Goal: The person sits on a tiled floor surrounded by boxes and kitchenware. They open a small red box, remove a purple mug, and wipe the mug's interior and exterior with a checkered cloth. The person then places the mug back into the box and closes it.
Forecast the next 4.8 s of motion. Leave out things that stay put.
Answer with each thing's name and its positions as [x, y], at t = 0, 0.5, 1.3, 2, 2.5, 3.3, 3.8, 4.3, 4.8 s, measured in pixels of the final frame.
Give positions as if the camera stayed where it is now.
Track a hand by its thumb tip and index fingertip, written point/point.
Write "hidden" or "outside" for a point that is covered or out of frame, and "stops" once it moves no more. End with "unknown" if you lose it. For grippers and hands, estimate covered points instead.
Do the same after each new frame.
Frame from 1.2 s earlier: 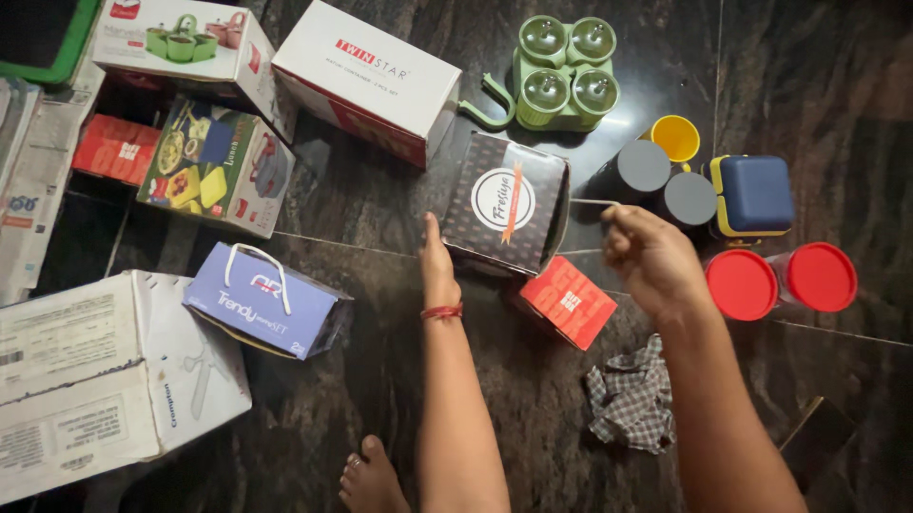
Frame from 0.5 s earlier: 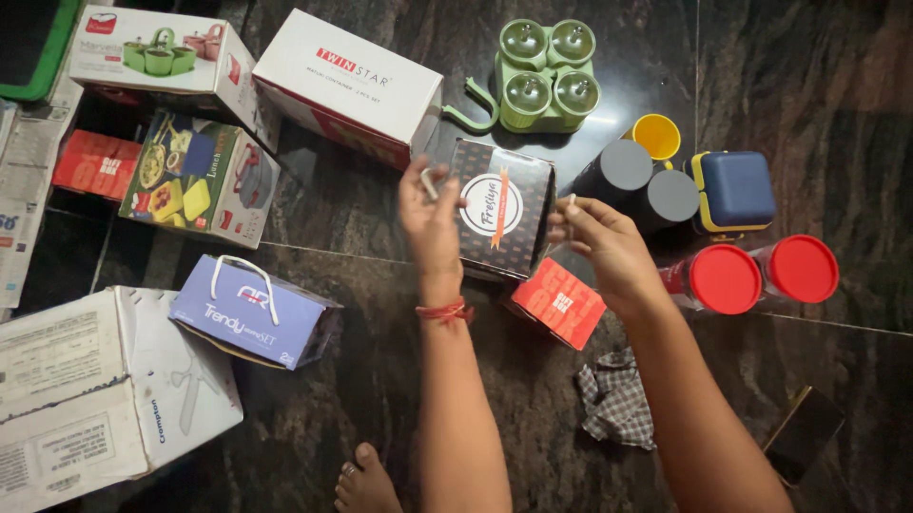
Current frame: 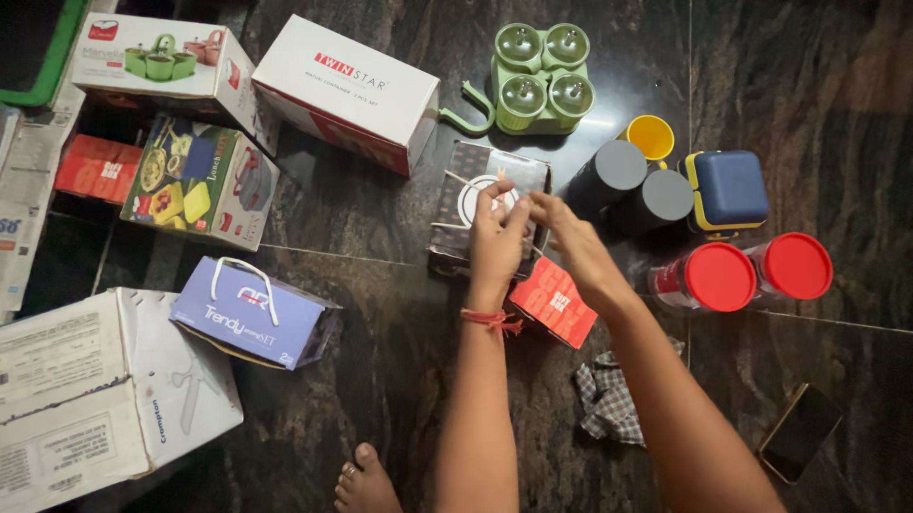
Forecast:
dark patterned Frosiya box with rope handles: [488, 211] [494, 210] [620, 315] outside outside [890, 279] [880, 256] [877, 267] [856, 265]
small red mug box: [553, 302] [543, 296] [688, 297] [885, 309] [854, 305] [869, 289] [821, 267] [821, 267] [844, 269]
left hand: [525, 200]/[515, 183] [525, 201]/[522, 181] [629, 255]/[608, 222] outside outside outside outside outside [803, 293]/[761, 246]
right hand: [560, 209]/[537, 200] [542, 353]/[568, 275] [684, 331]/[729, 257] [854, 330]/outside [830, 339]/[880, 310] [832, 287]/[890, 291] [788, 276]/[839, 264] [798, 288]/[832, 262] [818, 296]/[857, 268]

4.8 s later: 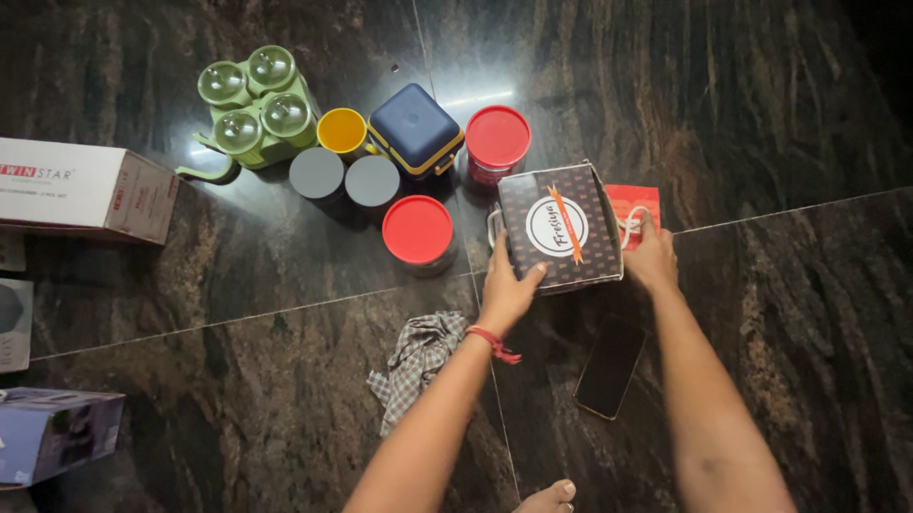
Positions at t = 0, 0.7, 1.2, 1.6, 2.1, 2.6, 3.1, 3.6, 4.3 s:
dark patterned Frosiya box with rope handles: [556, 228] [604, 201] [609, 211] [609, 211] [611, 199] [632, 206] stops
small red mug box: [633, 214] [712, 159] [505, 283] [524, 277] [529, 267] [514, 250] [527, 261] stops
left hand: [544, 263]/[501, 225] [572, 219]/[563, 204] [457, 270]/[475, 277] [509, 286]/[505, 271] [521, 292]/[503, 257] [506, 274]/[489, 241] [404, 278]/[394, 265] [229, 360]/[203, 345] [79, 423]/[37, 446]
right hand: [610, 249]/[647, 209] [703, 201]/[773, 163] [496, 310]/[534, 260] [514, 302]/[545, 286] [564, 241]/[581, 199] [513, 256]/[516, 222] [424, 276]/[407, 245] [305, 344]/[278, 318] [239, 420]/[224, 385]

